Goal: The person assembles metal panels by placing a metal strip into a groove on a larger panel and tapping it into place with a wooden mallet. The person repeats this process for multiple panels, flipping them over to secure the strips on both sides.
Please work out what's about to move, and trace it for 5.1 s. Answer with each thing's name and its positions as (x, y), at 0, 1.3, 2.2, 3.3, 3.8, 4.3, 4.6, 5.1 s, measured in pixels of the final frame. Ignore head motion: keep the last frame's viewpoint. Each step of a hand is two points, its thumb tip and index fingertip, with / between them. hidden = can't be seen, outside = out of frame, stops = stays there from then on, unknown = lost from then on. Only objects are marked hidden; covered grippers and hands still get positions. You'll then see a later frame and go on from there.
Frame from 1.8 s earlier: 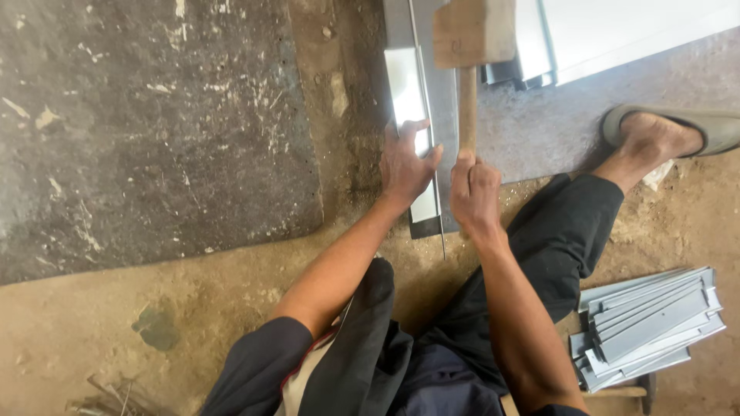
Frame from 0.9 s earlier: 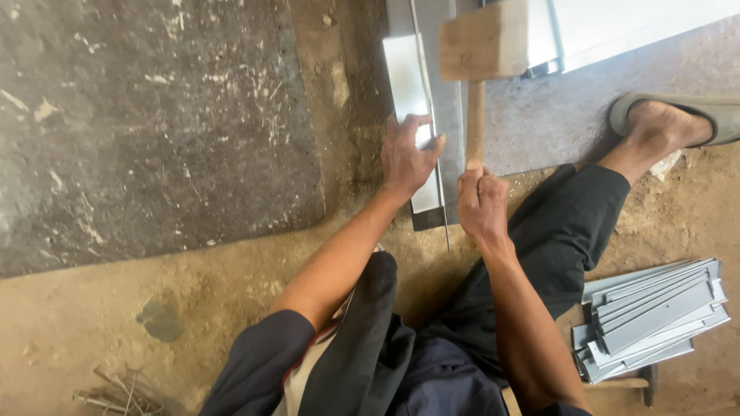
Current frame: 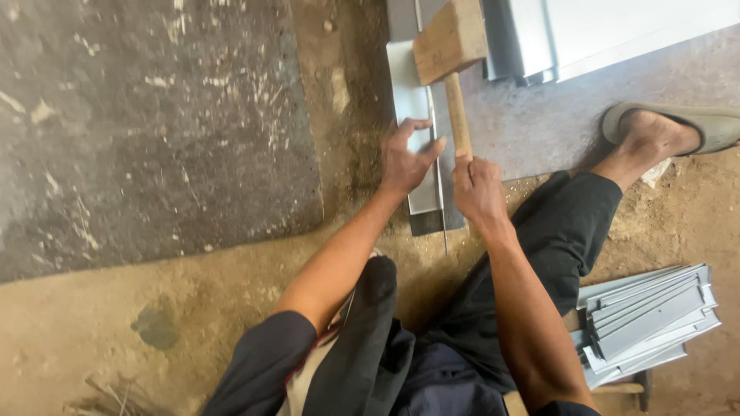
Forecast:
wooden mallet: (451, 64) (455, 176) (439, 149) (476, 148) (475, 156) (459, 212) (449, 216) (444, 140)
narrow sheet-metal panel: (415, 127) (405, 166) (397, 167) (403, 158) (405, 156) (405, 153) (403, 144) (406, 130)
thin metal wire rod: (429, 92) (419, 142) (409, 145) (418, 137) (419, 138) (421, 150) (420, 138) (417, 99)
left hand: (440, 143)/(427, 126) (399, 164)/(389, 144) (391, 162)/(380, 142) (395, 158)/(375, 130) (396, 146)/(375, 116) (394, 138)/(371, 106) stops
right hand: (462, 155)/(458, 181) (452, 262)/(445, 283) (439, 233)/(440, 257) (460, 231)/(447, 258) (450, 239)/(444, 264) (449, 282)/(445, 297) (450, 287)/(444, 296) (447, 233)/(452, 256)

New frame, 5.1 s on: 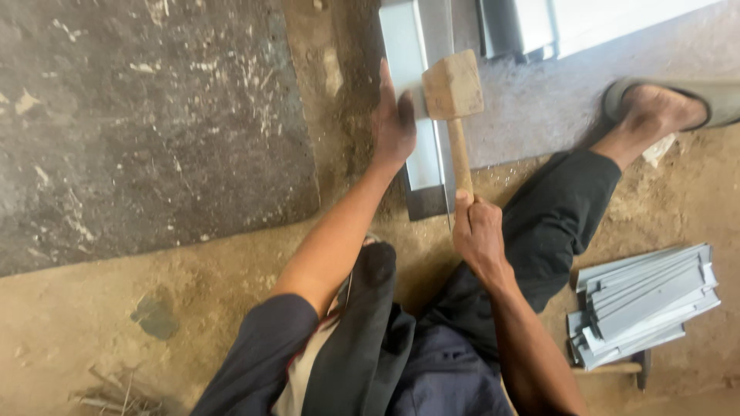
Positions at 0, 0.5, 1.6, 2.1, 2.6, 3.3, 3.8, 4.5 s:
wooden mallet: (454, 104) (456, 57) (514, 189) stops
narrow sheet-metal panel: (414, 97) (417, 99) (428, 186) (401, 211) (404, 235) (440, 164) (440, 151) (347, 54)
thin metal wire rod: (425, 64) (428, 66) (377, 149) (316, 180) (341, 163) (438, 107) (437, 96) (372, 63)
small metal hammer with wooden handle: (537, 368) (537, 368) (537, 368) (537, 368) (537, 368) (537, 368) (537, 368) (510, 370)
left hand: (405, 100)/(380, 72) (407, 94)/(385, 61) (397, 154)/(372, 148) (358, 181)/(339, 183) (400, 226)/(392, 211) (448, 172)/(441, 158) (450, 157)/(455, 138) (328, 93)/(329, 83)
right hand: (458, 199)/(462, 223) (464, 158)/(463, 186) (485, 191)/(495, 202) (461, 210)/(481, 215) (443, 267)/(454, 277) (437, 228)/(439, 219) (446, 209)/(441, 220) (543, 339)/(536, 364)

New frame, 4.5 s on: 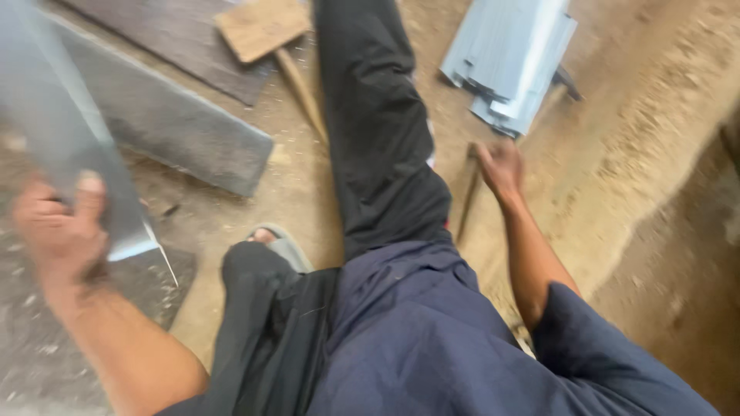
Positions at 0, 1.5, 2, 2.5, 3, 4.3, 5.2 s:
narrow sheet-metal panel: (69, 139) (89, 153) (81, 152) (74, 149) (65, 131) (29, 40) outside
thin metal wire rod: (98, 121) (112, 61) (105, 50) (93, 36) (80, 25) outside outside
small metal hammer with wooden handle: (474, 185) (149, 104) (140, 90) (132, 80) (123, 76) (72, 41) (61, 76)
left hand: (99, 180)/(91, 171) (93, 218)/(61, 186) (81, 218)/(49, 184) (73, 215)/(42, 183) (64, 205)/(26, 166) (44, 135)/(6, 89) (20, 111)/outside
right hand: (474, 143)/(486, 163) (228, 136)/(269, 145) (221, 122)/(263, 130) (215, 114)/(262, 127) (210, 111)/(258, 124) (180, 95)/(228, 107) (171, 115)/(218, 122)

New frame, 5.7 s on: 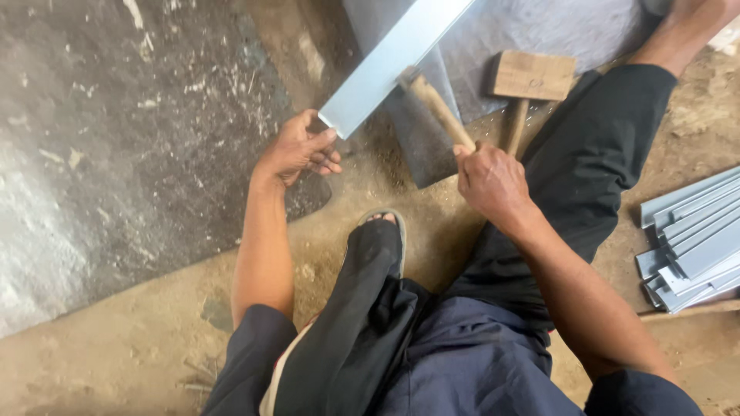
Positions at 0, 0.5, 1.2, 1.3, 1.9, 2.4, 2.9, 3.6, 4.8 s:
narrow sheet-metal panel: (397, 58) (424, 53) (420, 56) (421, 56) (416, 40) (409, 25) (400, 12) outside (390, 9)
thin metal wire rod: (437, 42) (435, 26) (424, 33) (427, 30) (412, 27) (405, 14) (399, 0) outside outside
small metal hammer with wooden handle: (435, 104) (460, 101) (458, 94) (461, 86) (442, 83) (426, 82) (408, 71) (399, 54) (599, 253)
left hand: (335, 133)/(331, 119) (363, 110)/(355, 97) (366, 111)/(358, 99) (367, 108)/(360, 96) (369, 85)/(365, 73) (367, 72)/(364, 60) (360, 67)/(359, 53) (350, 51)/(348, 41) (358, 48)/(362, 66)
right hand: (457, 152)/(475, 169) (481, 148)/(496, 173) (482, 146)/(499, 171) (483, 141)/(498, 168) (466, 138)/(483, 158) (454, 138)/(469, 153) (440, 133)/(456, 150) (431, 123)/(455, 147) (503, 139)/(512, 112)

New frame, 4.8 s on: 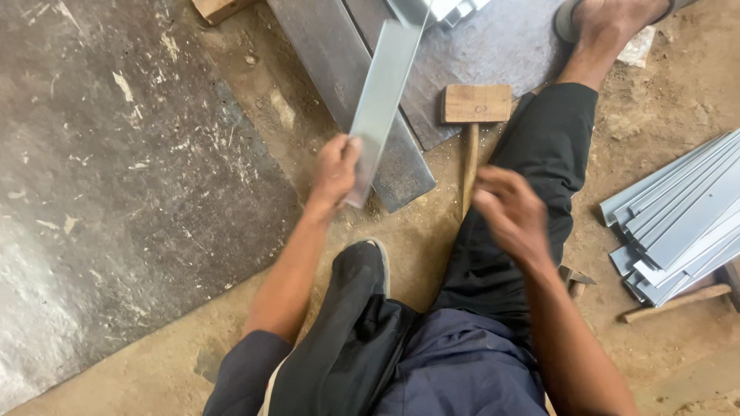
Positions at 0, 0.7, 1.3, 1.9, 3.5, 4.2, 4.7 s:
wooden mallet: (475, 120) (475, 120) (475, 120) (475, 120) (473, 203) (471, 207) (464, 194)
narrow sheet-metal panel: (378, 110) (414, 99) (413, 131) (428, 121) (427, 156) stops
thin metal wire rod: (410, 64) (400, 53) (383, 71) (416, 67) (429, 160) stops
left hand: (356, 141)/(360, 152) (421, 115)/(438, 95) (421, 125)/(413, 115) (421, 117)/(428, 94) (426, 136)/(418, 134) stops
right hand: (482, 200)/(486, 178) (440, 150)/(432, 136) (448, 161)/(429, 161) (461, 192)/(453, 178) (494, 267)/(490, 289) (495, 270)/(493, 293) (490, 258)/(490, 282)

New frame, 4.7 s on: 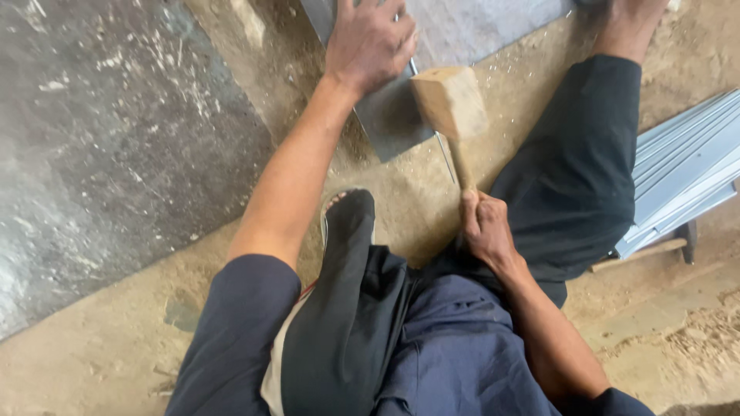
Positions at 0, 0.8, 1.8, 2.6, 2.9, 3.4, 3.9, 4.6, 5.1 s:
wooden mallet: (451, 116) (457, 64) (455, 107) (449, 8) outside outside (495, 4) (496, 55) outside
narrow sheet-metal panel: (412, 64) (403, 47) (406, 50) (406, 47) (406, 46) (408, 47) (410, 47) (384, 63) (388, 61)
thin metal wire rod: (412, 64) (395, 24) (391, 14) (391, 7) outside (391, 1) outside (389, 8) (392, 11)
left hand: (412, 39)/(406, 36) outside (421, 65)/(430, 47) (430, 104)/(423, 96) (434, 101)/(425, 92) (436, 106)/(429, 99) (443, 125)/(434, 98) (424, 100)/(422, 64) (373, 43)/outside
right hand: (471, 193)/(468, 219) (471, 158)/(465, 188) (479, 176)/(493, 197) (457, 117)/(460, 152) (458, 98)/(457, 134) (453, 67)/(458, 96) (460, 116)/(464, 115) (447, 142)/(454, 137) (444, 73)/(443, 108)

